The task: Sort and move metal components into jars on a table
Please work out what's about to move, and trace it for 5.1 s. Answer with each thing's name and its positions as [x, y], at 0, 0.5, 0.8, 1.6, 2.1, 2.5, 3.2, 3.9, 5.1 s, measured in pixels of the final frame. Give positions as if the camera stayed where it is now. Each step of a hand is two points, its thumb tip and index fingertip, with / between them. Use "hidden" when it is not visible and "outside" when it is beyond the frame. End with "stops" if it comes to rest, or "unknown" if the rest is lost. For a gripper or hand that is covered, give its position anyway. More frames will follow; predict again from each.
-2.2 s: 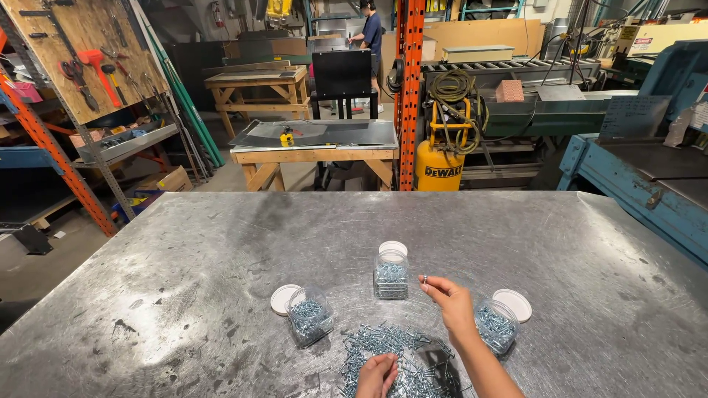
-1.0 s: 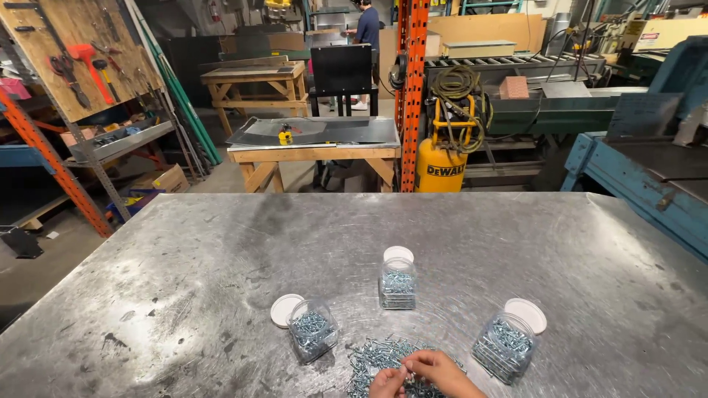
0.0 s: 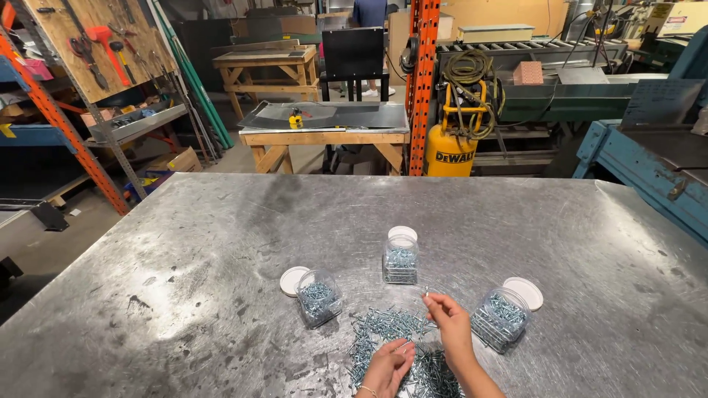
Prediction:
silver screw: hidden [399, 348] hidden hidden [406, 340] [427, 268] [427, 275] [402, 254] hidden
left hand: [404, 358]/[405, 341] [393, 342]/[402, 340] [404, 351]/[403, 342] [395, 344]/[394, 342] [409, 340]/[396, 323] [395, 347]/[392, 340] [375, 350]/[382, 347] [387, 333]/[383, 332] [385, 362]/[372, 348]
right hand: [424, 300]/[422, 296] [427, 296]/[428, 290] [421, 298]/[422, 293] [395, 338]/[394, 338] [413, 341]/[409, 341] [425, 276]/[418, 275] [429, 280]/[429, 277] [402, 253]/[406, 253] [426, 292]/[427, 288]

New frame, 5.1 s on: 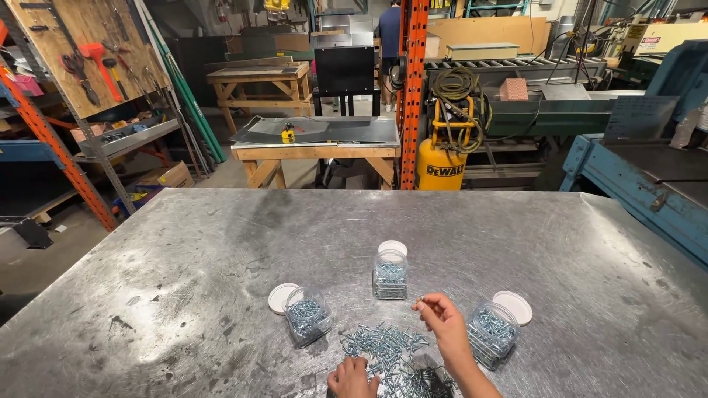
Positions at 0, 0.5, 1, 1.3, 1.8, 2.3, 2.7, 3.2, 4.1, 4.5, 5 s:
silver screw: [420, 300] [420, 304] [419, 302] [376, 309] [319, 303] hidden hidden hidden hidden hidden hidden
silver screw: hidden hidden hidden hidden hidden [387, 351] [401, 341] [417, 290] [412, 296] [409, 296] [391, 291]
left hand: [380, 378]/[367, 363] [379, 381]/[363, 362] [379, 381]/[366, 363] [384, 382]/[375, 362] [385, 376]/[376, 363] [379, 354]/[381, 349] [396, 343]/[401, 338] [381, 382]/[385, 368] [380, 385]/[386, 373] [382, 379]/[386, 372] [386, 380]/[387, 365]
right hand: [419, 305]/[420, 301] [423, 308]/[421, 306] [416, 309]/[418, 304] [376, 314]/[375, 311] [320, 304]/[322, 302] [393, 352]/[389, 350] [399, 346]/[397, 340] [417, 297]/[417, 287] [410, 302]/[411, 296] [410, 304]/[410, 299] [391, 295]/[389, 293]

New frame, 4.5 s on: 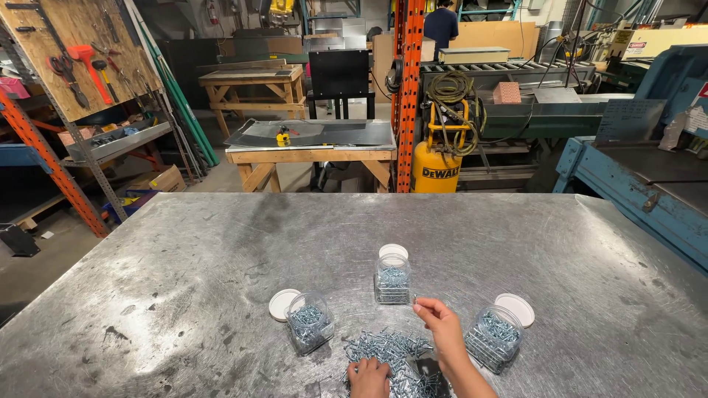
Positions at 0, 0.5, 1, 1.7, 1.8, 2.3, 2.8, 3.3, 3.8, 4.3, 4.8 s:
silver screw: [415, 298] [396, 293] [316, 303] hidden hidden hidden hidden hidden hidden hidden hidden
silver screw: hidden hidden hidden [412, 351] [414, 349] [424, 319] [429, 319] [389, 325] hidden hidden hidden
silver screw: hidden hidden hidden hidden hidden hidden hidden hidden hidden [414, 354] [434, 305]
left hand: [387, 382]/[390, 375] [391, 383]/[391, 368] [386, 366]/[386, 355] [411, 344]/[415, 340] [411, 344]/[415, 340] [397, 345]/[401, 343] [392, 344]/[392, 342] [395, 367]/[398, 364] [385, 363]/[387, 359] [414, 347]/[417, 342] [407, 389]/[405, 372]
right hand: [416, 306]/[415, 301] [397, 298]/[395, 296] [321, 316]/[315, 301] [411, 353]/[408, 350] [414, 355]/[413, 355] [427, 325]/[424, 319] [433, 324]/[430, 317] [389, 329]/[385, 327] [341, 311]/[341, 303] [413, 360]/[410, 361] [432, 315]/[427, 312]

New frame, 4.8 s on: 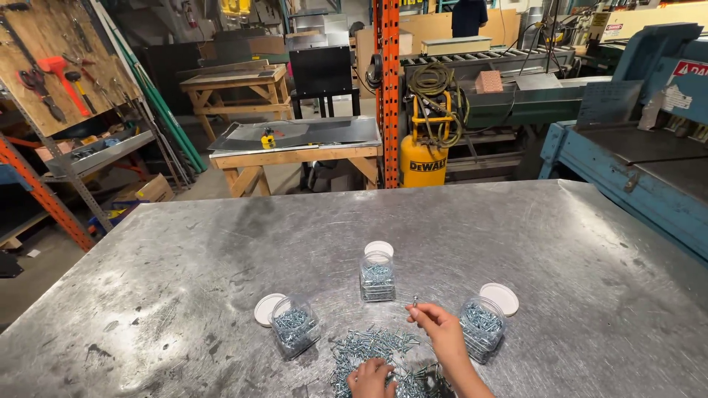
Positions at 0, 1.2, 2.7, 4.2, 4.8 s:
left hand: [396, 385]/[394, 369] [391, 389]/[386, 380] [388, 387]/[373, 370] [383, 353]/[378, 351] [394, 353]/[388, 347]
right hand: [412, 311]/[408, 308] [468, 325]/[471, 328] [412, 313]/[408, 308] [385, 314]/[384, 323] [397, 347]/[395, 343]

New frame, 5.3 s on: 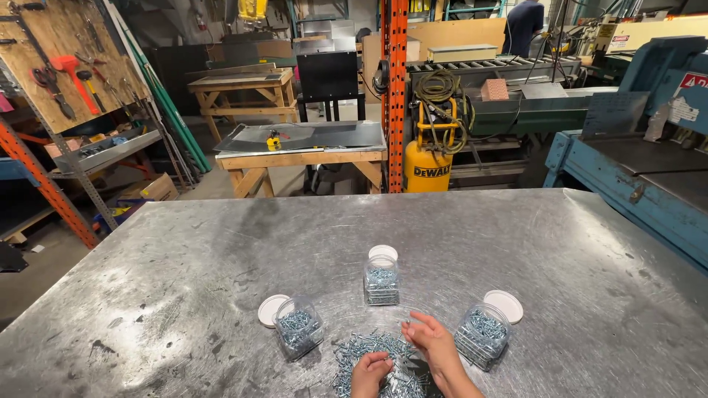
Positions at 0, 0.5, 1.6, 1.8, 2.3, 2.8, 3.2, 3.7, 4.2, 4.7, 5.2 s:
silver screw: [408, 322] [415, 312] [472, 306] [486, 318] hidden hidden hidden hidden hidden hidden hidden
silver screw: hidden hidden [391, 373] [392, 374] [394, 356] [403, 324] [413, 281] [420, 275] [408, 287] hidden hidden
left hand: [393, 361]/[387, 353] [390, 372]/[389, 358] [386, 372]/[386, 355] [387, 366]/[387, 351] [391, 350]/[391, 337] [396, 346]/[394, 333] [401, 374]/[397, 367] [399, 388]/[388, 373] [396, 394]/[390, 378] [400, 397]/[384, 378] [389, 395]/[388, 387]
right hand: [408, 331]/[411, 314] [416, 315]/[418, 306] [474, 313]/[468, 307] [489, 324]/[486, 318] [397, 360]/[395, 362] [402, 327]/[400, 327] [417, 288]/[415, 287] [425, 283]/[424, 280] [413, 285]/[408, 289] [401, 299]/[402, 290] [417, 385]/[412, 378]

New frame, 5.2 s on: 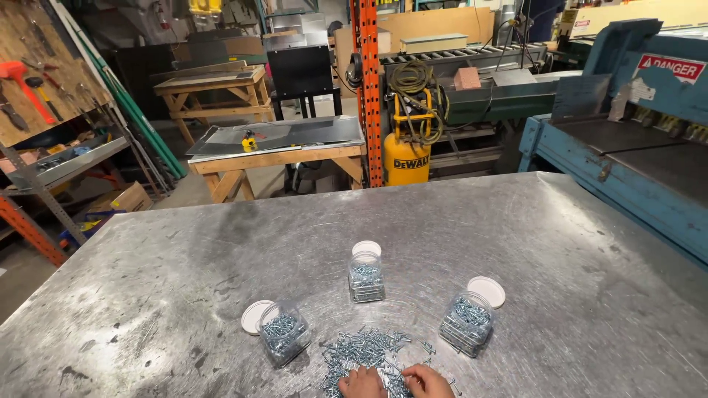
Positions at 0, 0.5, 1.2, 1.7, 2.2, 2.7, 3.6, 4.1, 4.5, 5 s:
pile of silver screws: [373, 362] [373, 362] [375, 372] [373, 372] [375, 377] stops
silver screw: hidden hidden hidden hidden hidden [385, 355] [391, 354] [397, 318] [400, 317] [401, 306]
left hand: [381, 393]/[379, 384] outside/[330, 378] [362, 380]/[332, 361] [372, 382]/[348, 364] [365, 382]/[349, 363] [372, 351]/[379, 350] [389, 358]/[391, 350] [371, 368]/[365, 355] [373, 366]/[372, 356] [376, 367]/[376, 360]
right hand: [408, 380]/[402, 373] outside/[437, 390] [404, 367]/[424, 345] [385, 376]/[407, 356] [392, 384]/[393, 369] [389, 353]/[386, 350] [395, 356]/[392, 353] [396, 323]/[396, 316] [400, 319]/[400, 318] [404, 310]/[404, 305]

